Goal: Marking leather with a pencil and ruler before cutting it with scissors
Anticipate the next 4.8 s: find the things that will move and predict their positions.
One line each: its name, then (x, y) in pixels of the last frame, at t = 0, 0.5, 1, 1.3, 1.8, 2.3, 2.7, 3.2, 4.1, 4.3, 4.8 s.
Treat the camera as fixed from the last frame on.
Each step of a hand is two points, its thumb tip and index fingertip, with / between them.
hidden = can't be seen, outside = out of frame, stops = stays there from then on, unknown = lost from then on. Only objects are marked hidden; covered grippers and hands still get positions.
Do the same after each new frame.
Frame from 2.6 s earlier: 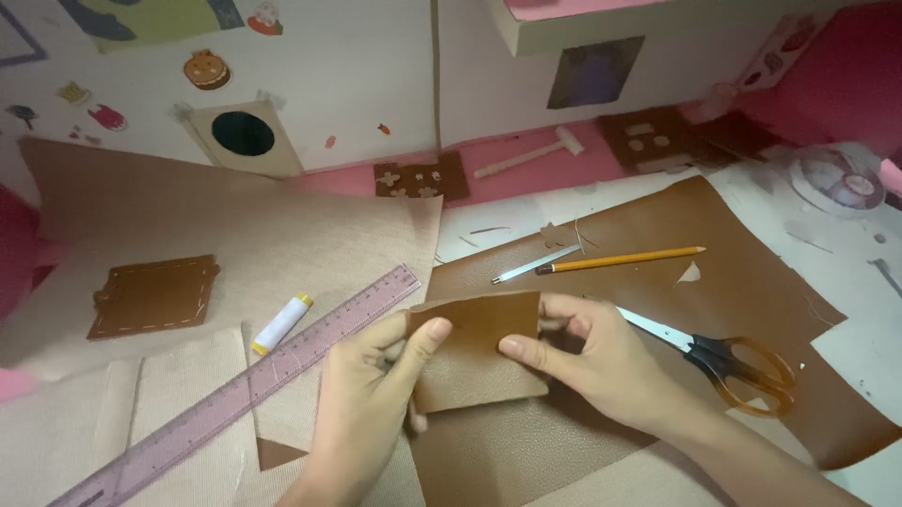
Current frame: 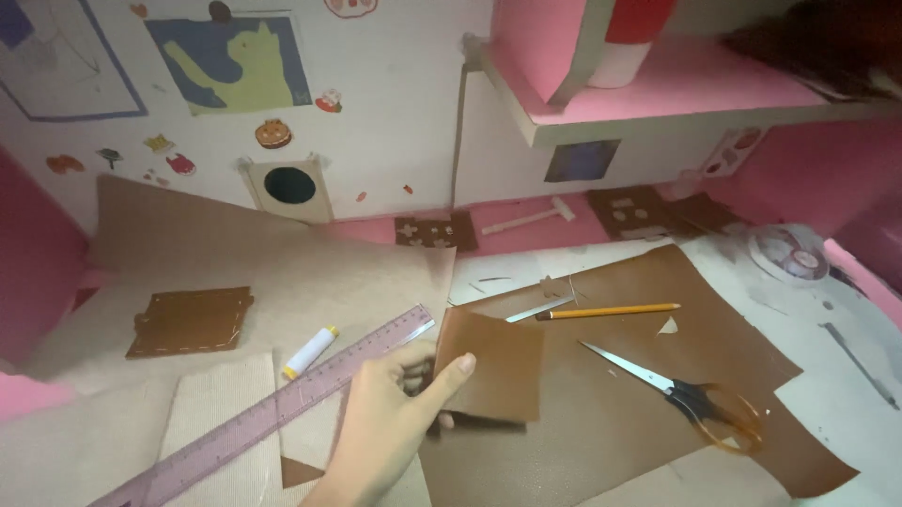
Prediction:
small rectangular brown leather piece with beige backing: (489, 369) (439, 421) (449, 395) (416, 316) (408, 322) (408, 371) outside outside outside outside outside
left hand: (467, 359)/(441, 391) (452, 451)/(469, 374) (416, 418)/(465, 371) (416, 335)/(431, 308) (373, 293)/(344, 350) (373, 367)/(396, 419) outside outside outside outside outside

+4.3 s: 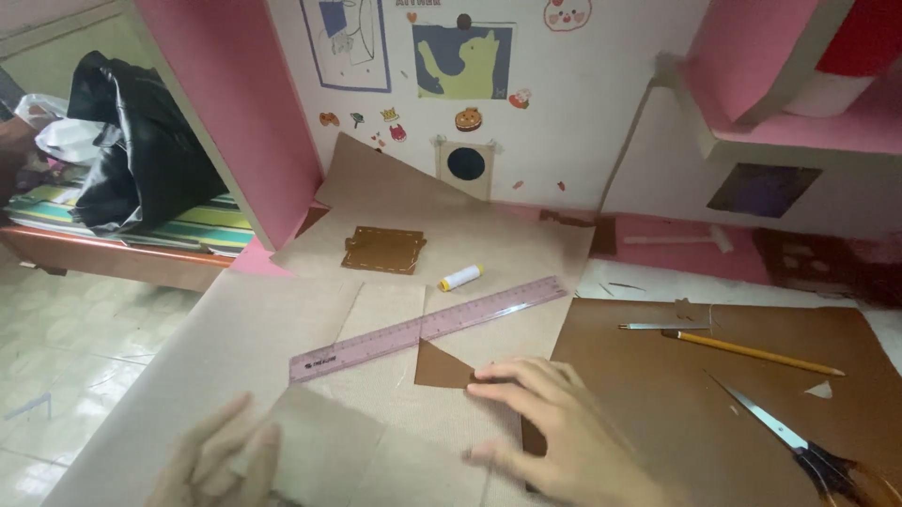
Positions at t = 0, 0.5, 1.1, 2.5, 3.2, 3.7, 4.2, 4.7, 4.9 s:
small rectangular brown leather piece with beige backing: (369, 453) (401, 453) (415, 432) stops
left hand: (281, 437)/(256, 400) (445, 503)/(452, 468) (493, 477)/(489, 425) (497, 472)/(490, 416) (505, 471)/(490, 417) (504, 472)/(492, 415) (500, 469)/(464, 403) (486, 463)/(459, 406) (484, 466)/(460, 405)
right hand: (476, 450)/(469, 392) (508, 394)/(487, 381) (503, 411)/(490, 387) (514, 406)/(516, 401) (514, 408)/(515, 404) (514, 408)/(516, 404) (515, 406)/(522, 407) (503, 395)/(509, 382) (402, 356)/(412, 356)

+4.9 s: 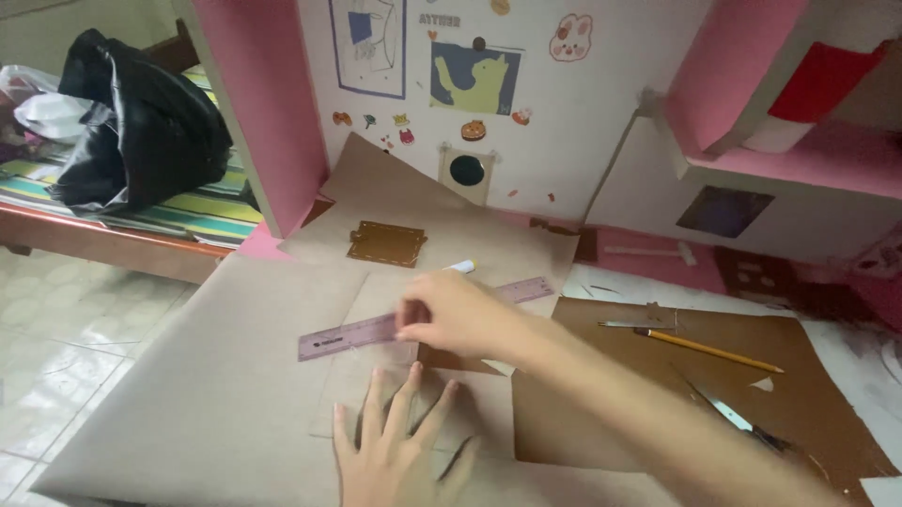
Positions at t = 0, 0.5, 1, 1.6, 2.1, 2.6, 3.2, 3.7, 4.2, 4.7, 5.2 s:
orange pencil: (709, 349) (709, 349) (709, 349) (709, 349) (696, 344) (637, 243) (377, 299) (408, 317) (398, 325) (395, 329) (391, 332)
left hand: (472, 441)/(453, 384) (469, 447)/(448, 391) (473, 439)/(451, 384) (471, 438)/(447, 383) (471, 437)/(448, 382) (473, 441)/(448, 386) (470, 441)/(445, 388) (472, 443)/(434, 392) (441, 437)/(372, 396) (440, 439)/(381, 395) (439, 445)/(382, 397)
right hand: (403, 337)/(412, 338) (354, 361)/(357, 367) (462, 226)/(472, 219) (660, 269)/(652, 264) (699, 353)/(695, 347) (627, 247)/(645, 248) (389, 292)/(355, 299) (378, 300)/(377, 330) (363, 311)/(368, 340) (359, 315)/(366, 344) (354, 318)/(367, 346)

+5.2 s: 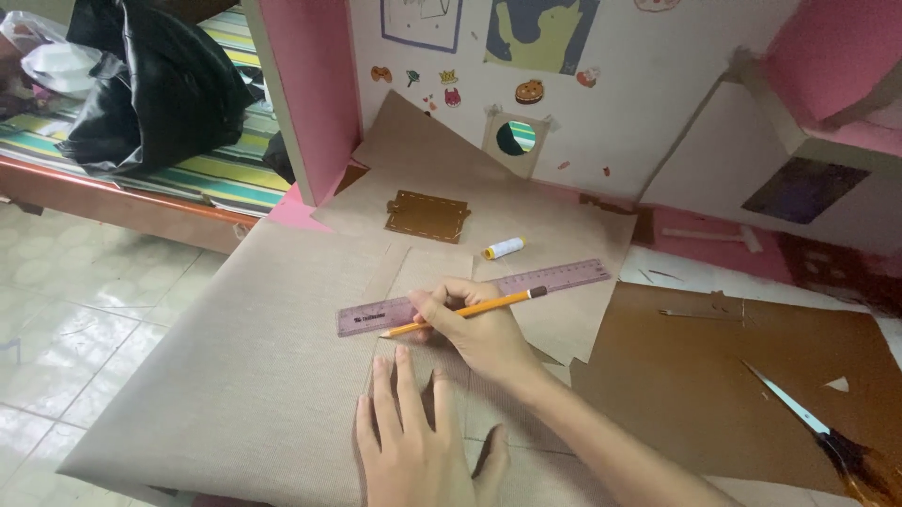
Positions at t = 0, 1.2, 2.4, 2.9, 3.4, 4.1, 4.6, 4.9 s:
orange pencil: (464, 313) (476, 314) (520, 324) (579, 313) (582, 294) (383, 315) (364, 332) (372, 325)
left hand: (495, 432)/(436, 380) (492, 436)/(436, 374) (494, 432)/(444, 364) (493, 432)/(446, 364) (498, 436)/(445, 366) (452, 385)/(426, 354) (488, 399)/(436, 357) (504, 417)/(439, 358)
right hand: (413, 295)/(425, 325) (424, 290)/(431, 331) (469, 299)/(495, 340) (531, 282)/(526, 326) (537, 262)/(531, 304) (349, 301)/(376, 355) (329, 327)/(376, 366) (341, 319)/(381, 359)

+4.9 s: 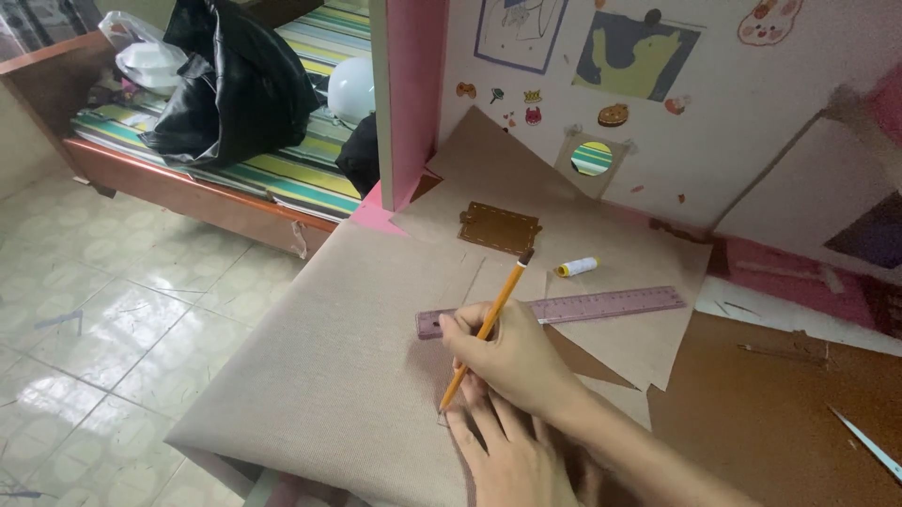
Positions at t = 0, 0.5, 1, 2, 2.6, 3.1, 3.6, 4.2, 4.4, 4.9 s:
orange pencil: (486, 330) (505, 315) (516, 311) (502, 338) (515, 320) (526, 316) (626, 323) (627, 336) (566, 363) (540, 387)
left hand: (576, 436)/(518, 369) (584, 446)/(519, 362) (590, 441)/(517, 356) (589, 459)/(519, 386) (591, 459)/(519, 367) (591, 461)/(522, 360) (540, 424)/(517, 386) (497, 387)/(506, 364) (485, 390)/(498, 374) (477, 401)/(489, 383)
right hand: (441, 321)/(481, 364) (465, 298)/(493, 350) (474, 289)/(498, 343) (446, 326)/(488, 374) (469, 302)/(492, 360) (482, 291)/(508, 345) (601, 281)/(582, 322) (590, 298)/(574, 338) (522, 330)/(523, 379) (481, 369)/(494, 408)

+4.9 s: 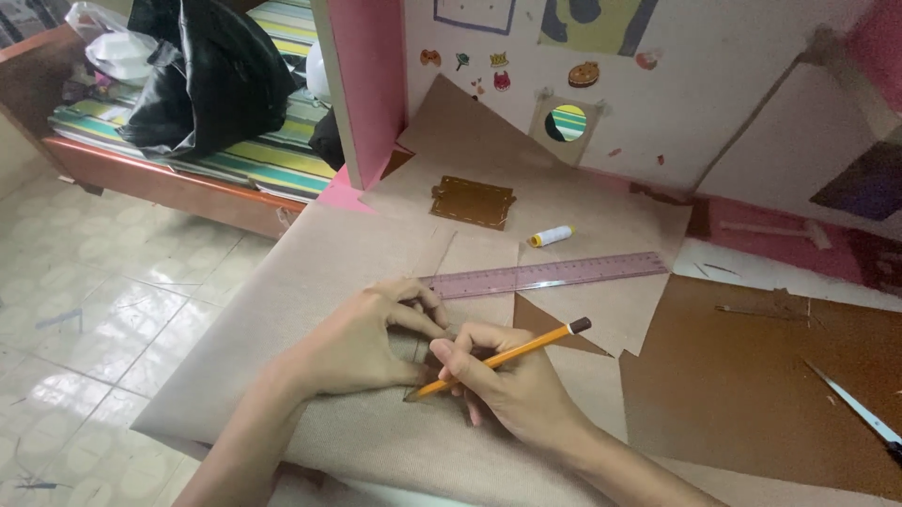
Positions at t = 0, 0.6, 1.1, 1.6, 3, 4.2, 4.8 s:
orange pencil: (498, 361) (518, 384) (529, 352) (505, 381) (523, 352) (508, 363) (569, 376)
right hand: (436, 345)/(452, 383) (453, 362)/(486, 403) (471, 326)/(477, 376) (440, 359)/(475, 401) (460, 342)/(498, 392) (442, 353)/(482, 395) (498, 366)/(539, 413)

